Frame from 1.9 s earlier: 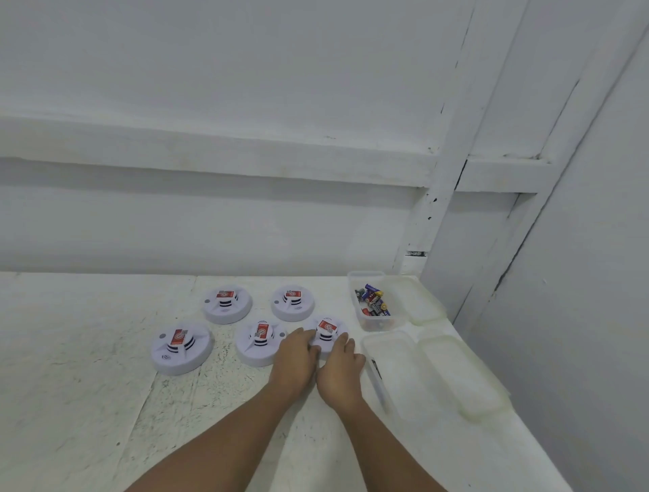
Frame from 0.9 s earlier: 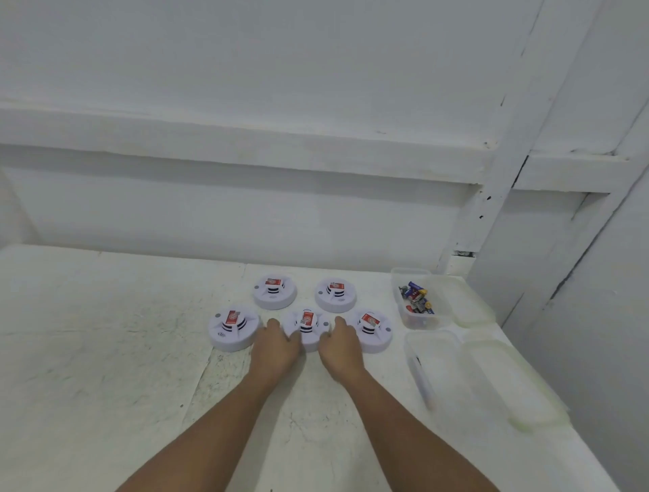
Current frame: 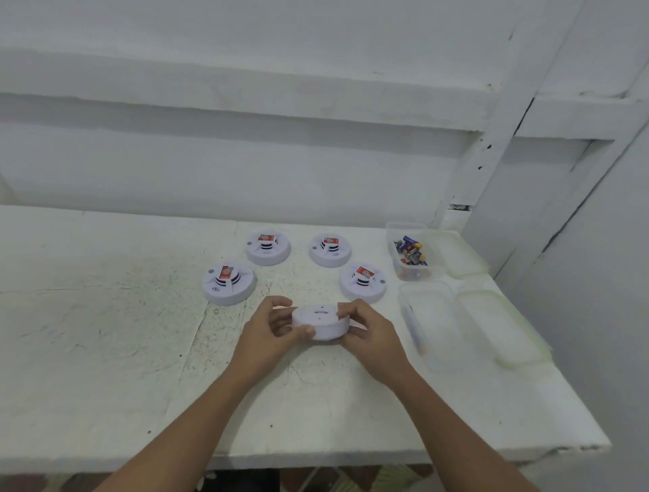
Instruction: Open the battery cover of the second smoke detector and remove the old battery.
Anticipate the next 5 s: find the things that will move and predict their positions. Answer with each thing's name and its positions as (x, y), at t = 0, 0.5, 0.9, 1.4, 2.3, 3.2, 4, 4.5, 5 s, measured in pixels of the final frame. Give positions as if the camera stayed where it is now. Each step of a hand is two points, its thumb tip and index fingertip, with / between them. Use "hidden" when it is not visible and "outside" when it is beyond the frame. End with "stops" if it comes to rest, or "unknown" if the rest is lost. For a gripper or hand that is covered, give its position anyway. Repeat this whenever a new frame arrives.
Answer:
white round smoke detector: (320, 322) (320, 336) (322, 338) (321, 336) (333, 331) (336, 329) (327, 336) stops
white plastic battery cover plate: (320, 310) (315, 335) (315, 340) (314, 333) (331, 327) (333, 324) (320, 328) (368, 321) (367, 332)
left hand: (315, 332)/(295, 309) (324, 371)/(310, 309) (336, 377)/(315, 299) (337, 368)/(317, 308) (337, 364)/(332, 305) (353, 364)/(336, 302) (341, 368)/(327, 316) (340, 365)/(318, 300) (342, 368)/(322, 299)
right hand: (343, 335)/(338, 320) (345, 346)/(331, 338) (328, 345)/(327, 336) (325, 338)/(325, 330) (341, 339)/(327, 302) (345, 339)/(328, 308) (331, 347)/(319, 309) (366, 325)/(376, 302) (366, 343)/(372, 339)

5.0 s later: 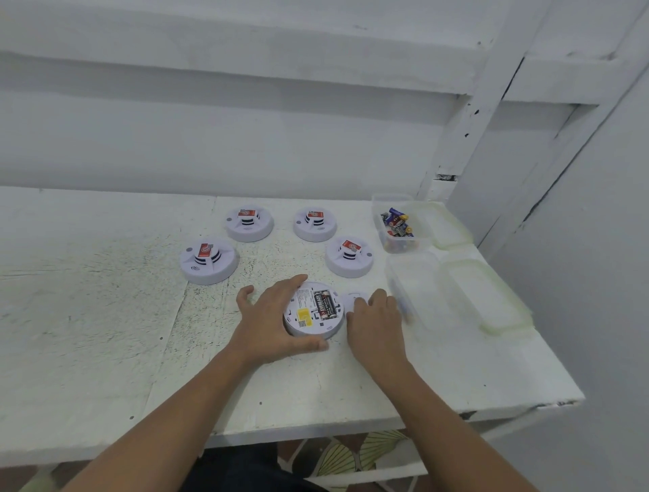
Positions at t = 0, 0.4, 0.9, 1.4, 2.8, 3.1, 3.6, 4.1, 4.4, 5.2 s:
white plastic battery cover plate: (356, 304) (361, 317) stops
small black battery: (329, 303) (329, 304) (329, 303) (338, 281) (407, 286) stops
left hand: (331, 342)/(308, 273) (329, 330)/(310, 276) (328, 328)/(309, 276) (328, 329)/(311, 277) (329, 329)/(312, 275) (329, 330)/(313, 276) (330, 331)/(308, 278) stops
right hand: (354, 316)/(360, 312) (334, 283)/(326, 289) (326, 276)/(325, 283) (336, 271)/(340, 265) (412, 270)/(411, 272) (422, 245)/(421, 255) (327, 307)/(323, 309) (326, 309)/(330, 309) (328, 313)/(322, 303) (336, 299)/(322, 290)

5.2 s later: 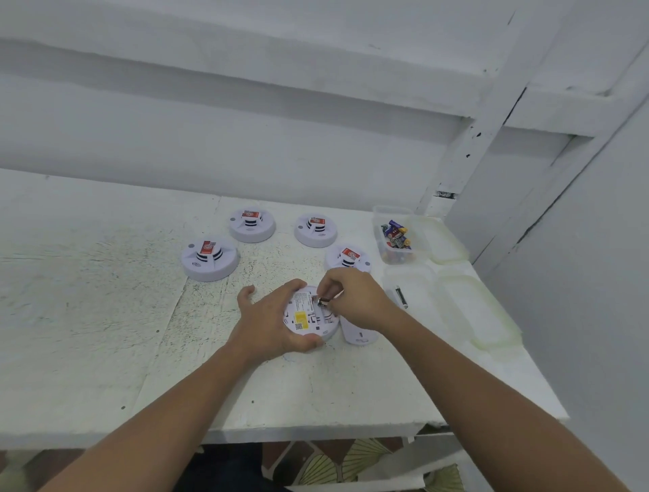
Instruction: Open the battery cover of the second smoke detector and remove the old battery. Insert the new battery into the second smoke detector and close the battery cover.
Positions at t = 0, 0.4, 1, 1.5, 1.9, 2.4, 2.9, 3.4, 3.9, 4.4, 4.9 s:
white round smoke detector: (311, 314) (311, 314) (312, 313) (311, 313) (311, 313) (311, 308) (309, 301) stops
small black battery: (322, 301) (395, 267) (412, 314) stops
small black and silver battery: hidden hidden hidden hidden hidden hidden hidden (387, 216) (342, 254) (316, 296) (315, 295)
left hand: (324, 338)/(308, 284) (324, 339)/(308, 286) (327, 339)/(308, 285) (326, 339)/(308, 285) (327, 339)/(308, 284) (327, 333)/(307, 278) (326, 322)/(301, 268) (325, 319)/(299, 269) (325, 320)/(298, 268) (325, 325)/(297, 268) (324, 326)/(299, 268)
right hand: (333, 304)/(321, 295) (399, 269)/(397, 255) (421, 315)/(411, 304) (418, 307)/(406, 301) (420, 298)/(405, 294) (424, 233)/(419, 238) (394, 235)/(401, 235) (394, 218)/(391, 215) (345, 261)/(339, 256) (321, 297)/(319, 293) (323, 303)/(316, 297)

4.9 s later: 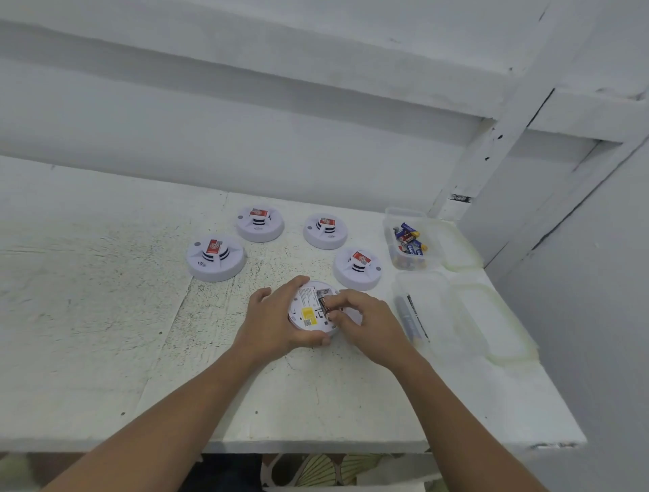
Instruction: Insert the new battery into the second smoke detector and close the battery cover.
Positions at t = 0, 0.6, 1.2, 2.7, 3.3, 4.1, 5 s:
small black and silver battery: hidden hidden hidden hidden (373, 241) (332, 293) (332, 302)
right hand: (332, 311)/(324, 304) (330, 311)/(323, 304) (332, 315)/(324, 306) (401, 240)/(401, 242) (370, 235)/(370, 235) (322, 291)/(330, 284) (325, 288)/(327, 290)

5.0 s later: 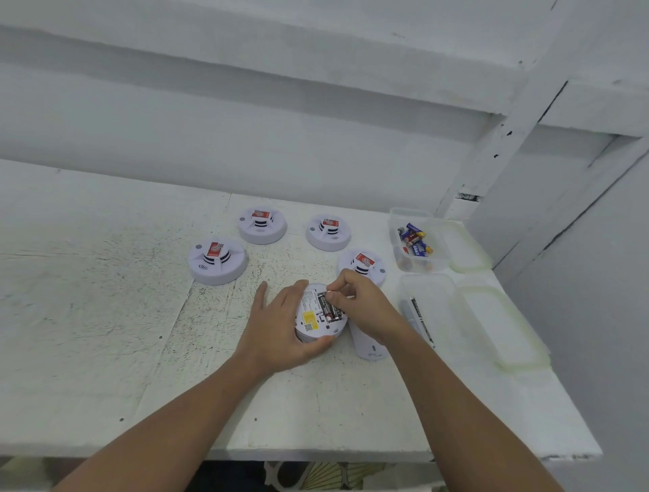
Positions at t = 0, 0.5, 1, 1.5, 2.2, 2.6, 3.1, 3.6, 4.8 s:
white plastic battery cover plate: (368, 343) (368, 343) (368, 343) (364, 320) (372, 354) (352, 305) (317, 307) (317, 309) (312, 309)
left hand: (333, 334)/(306, 279) (332, 333)/(306, 278) (334, 332)/(304, 277) (334, 333)/(307, 277) (333, 350)/(307, 275) (333, 348)/(306, 276) (321, 350)/(297, 283) (322, 345)/(305, 287) (329, 341)/(312, 295)
right hand: (326, 292)/(329, 293) (325, 296)/(322, 289) (327, 294)/(324, 287) (356, 299)/(358, 290) (367, 365)/(372, 359) (342, 314)/(345, 307) (328, 316)/(325, 309) (329, 318)/(313, 305) (316, 317)/(298, 301)

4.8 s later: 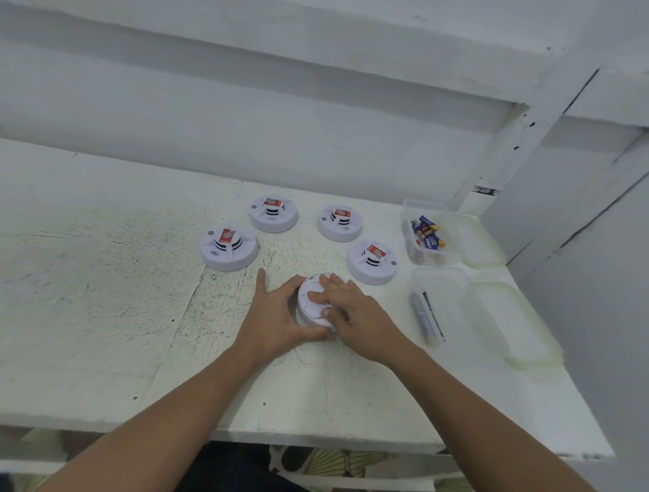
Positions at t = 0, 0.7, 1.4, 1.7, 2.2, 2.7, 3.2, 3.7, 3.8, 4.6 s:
white round smoke detector: (324, 302) (328, 301) (332, 285) (335, 288) (337, 293) (337, 293) (335, 291) (337, 290) (338, 290) (329, 288)
left hand: (339, 330)/(323, 284) (335, 332)/(312, 277) (305, 287)/(308, 270) (310, 292)/(313, 275) (315, 297)/(313, 275) (314, 298)/(313, 276) (309, 297)/(314, 280) (317, 300)/(319, 279) (319, 301)/(320, 276) (306, 296)/(305, 265)
right hand: (327, 306)/(308, 290) (351, 325)/(344, 283) (354, 286)/(344, 291) (356, 286)/(346, 297) (358, 288)/(347, 297) (359, 289)/(348, 299) (357, 287)/(345, 297) (360, 287)/(345, 294) (360, 287)/(346, 294) (340, 299)/(353, 265)

